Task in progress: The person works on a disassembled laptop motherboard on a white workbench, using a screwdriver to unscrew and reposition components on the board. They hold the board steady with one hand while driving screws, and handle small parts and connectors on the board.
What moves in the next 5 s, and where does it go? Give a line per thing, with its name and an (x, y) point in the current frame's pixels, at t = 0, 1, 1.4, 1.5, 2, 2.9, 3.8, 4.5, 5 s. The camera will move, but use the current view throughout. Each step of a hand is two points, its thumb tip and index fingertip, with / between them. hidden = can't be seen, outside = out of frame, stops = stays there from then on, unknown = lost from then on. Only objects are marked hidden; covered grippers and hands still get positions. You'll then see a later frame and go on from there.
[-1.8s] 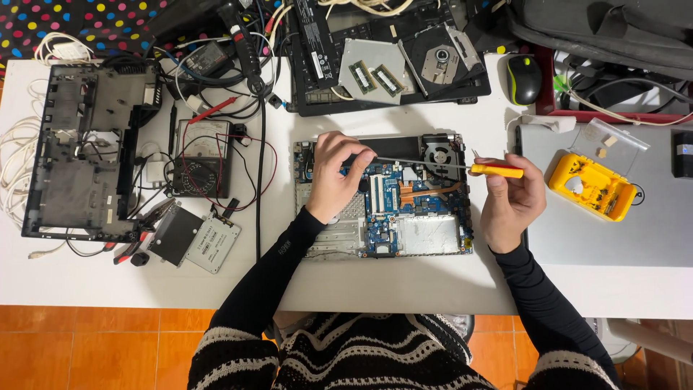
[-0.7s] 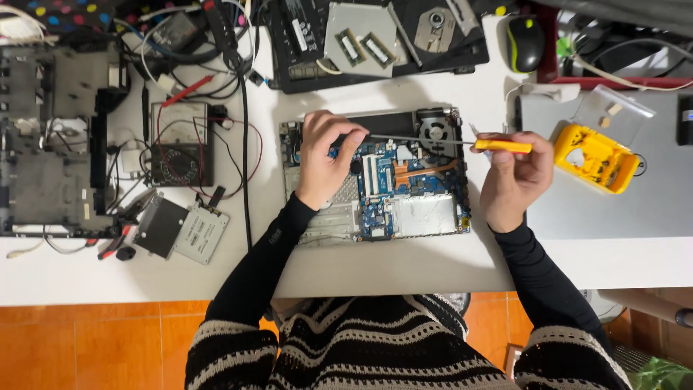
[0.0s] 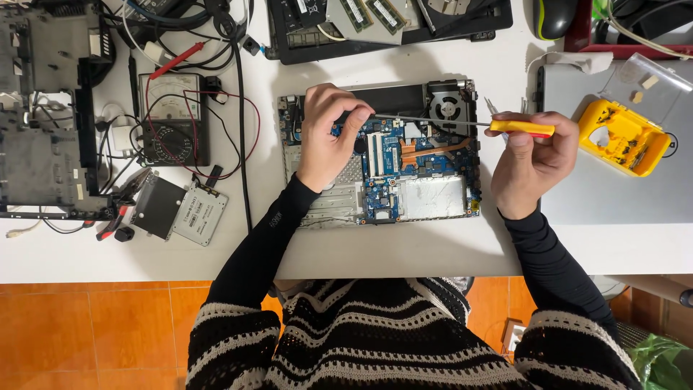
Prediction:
yellow and red screwdriver: (495, 126) (501, 122) (569, 101) (566, 100) (539, 105) (529, 110) (474, 35) (476, 43) (473, 44)
left hand: (369, 110)/(365, 111) (367, 111)/(372, 108) (379, 126)/(374, 109) (388, 138)/(381, 119) (398, 155)/(386, 139) (397, 153)/(387, 138) (394, 153)/(387, 140) stops
right hand: (519, 135)/(534, 125) (532, 125)/(541, 122) (602, 107)/(614, 94) (602, 103)/(617, 88) (563, 104)/(583, 96) (548, 110)/(574, 95) (479, 44)/(487, 23) (483, 52)/(480, 18) (463, 55)/(463, 22)

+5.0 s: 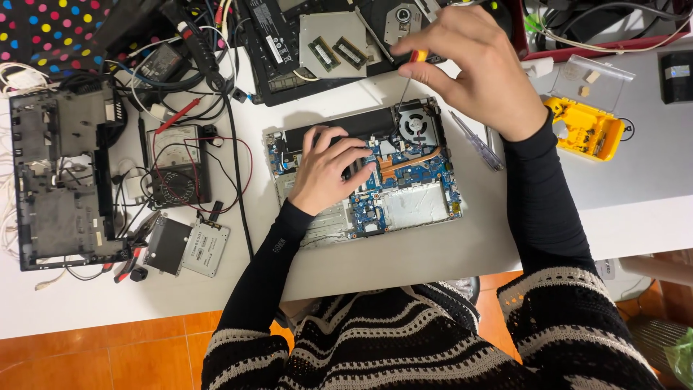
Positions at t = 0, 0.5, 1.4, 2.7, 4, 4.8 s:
yellow and red screwdriver: (415, 63) (406, 66) (409, 70) (401, 66) stops
left hand: (372, 167)/(365, 157) (370, 167)/(364, 156) (370, 168)/(363, 158) (390, 154)/(391, 128) (385, 157)/(391, 125) (384, 158)/(391, 125)
right hand: (409, 73)/(402, 47) (405, 76)/(396, 48) (413, 78)/(402, 51) (403, 74)/(390, 53) (397, 64)/(393, 46) (394, 71)/(388, 49)

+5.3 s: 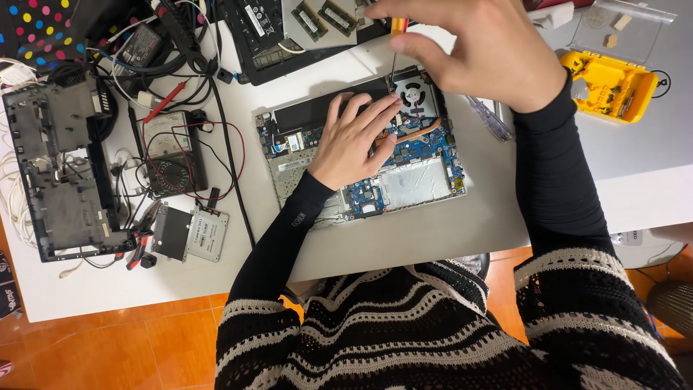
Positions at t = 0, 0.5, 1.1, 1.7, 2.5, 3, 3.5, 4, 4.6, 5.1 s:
yellow and red screwdriver: (397, 30) (399, 29) (402, 30) (398, 34) (398, 33) (401, 30) (398, 28) (402, 31) (413, 28) (460, 24)
left hand: (391, 138)/(397, 102) (391, 138)/(397, 102) (393, 139)/(397, 103) (390, 140)/(395, 104) (391, 140)/(396, 105) (391, 140)/(396, 105) (391, 140)/(396, 106) (392, 140)/(397, 105) (335, 127)/(327, 89) (336, 146)/(323, 111)
right hand: (399, 41)/(389, 18) (404, 41)/(392, 21) (403, 35)/(390, 15) (395, 46)/(391, 27) (395, 47)/(391, 18) (398, 46)/(401, 21) (399, 49)/(398, 16) (394, 50)/(404, 20) (511, 6)/(510, 10) outside

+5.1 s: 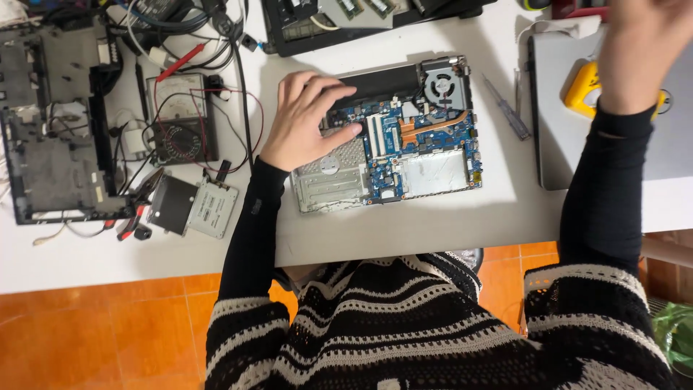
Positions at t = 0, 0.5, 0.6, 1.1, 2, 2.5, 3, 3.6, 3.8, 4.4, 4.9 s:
yellow and red screwdriver: (511, 19) (560, 21) (556, 26) (534, 28) (507, 54) (499, 59) stops
left hand: (358, 129)/(349, 91) (357, 144)/(350, 104) (355, 145)/(349, 106) (349, 141)/(344, 109) (358, 140)/(353, 107) (360, 139)/(355, 106) (359, 144)/(352, 93) (360, 148)/(355, 103) stops
right hand: (609, 13)/outside (561, 40)/(577, 45) (555, 43)/(570, 51) (537, 51)/(548, 53) (502, 79)/(514, 55) (516, 71)/(519, 54) (403, 117)/(405, 99) (411, 114)/(410, 105) stops

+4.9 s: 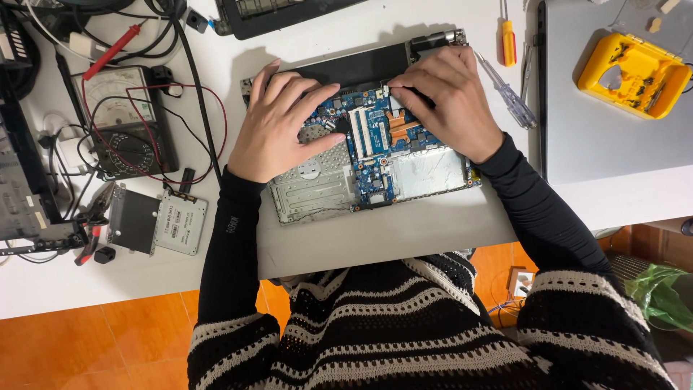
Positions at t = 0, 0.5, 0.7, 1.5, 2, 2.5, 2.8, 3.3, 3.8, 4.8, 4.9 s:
left hand: (341, 138)/(333, 88) (341, 140)/(332, 89) (341, 140)/(333, 89) (347, 146)/(340, 99) (345, 142)/(338, 98) (345, 144)/(337, 103) stops

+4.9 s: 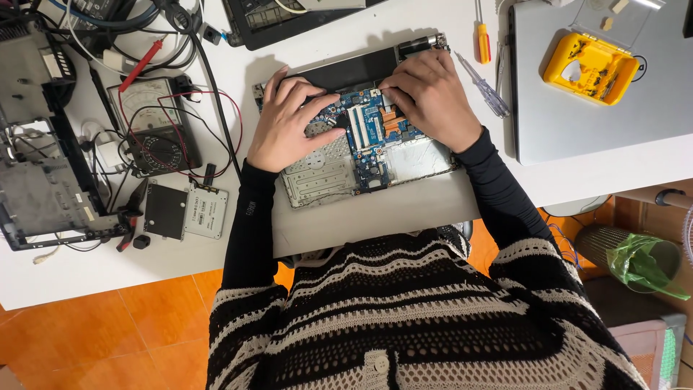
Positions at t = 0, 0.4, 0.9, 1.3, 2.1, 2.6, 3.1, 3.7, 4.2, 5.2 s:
left hand: (342, 134)/(335, 99) (342, 135)/(335, 102) (341, 136)/(334, 103) (341, 137)/(334, 103) (341, 137)/(334, 104) (341, 137)/(335, 103) (348, 141)/(338, 96) (368, 151)/(356, 98) stops
right hand: (390, 93)/(388, 84) (386, 94)/(389, 88) (386, 95)/(387, 92) (382, 95)/(385, 87) (384, 99)/(388, 89) (382, 94)/(385, 85) (380, 101)/(382, 87) (380, 100)/(383, 89) (379, 96)/(383, 85) (371, 94)/(376, 86)

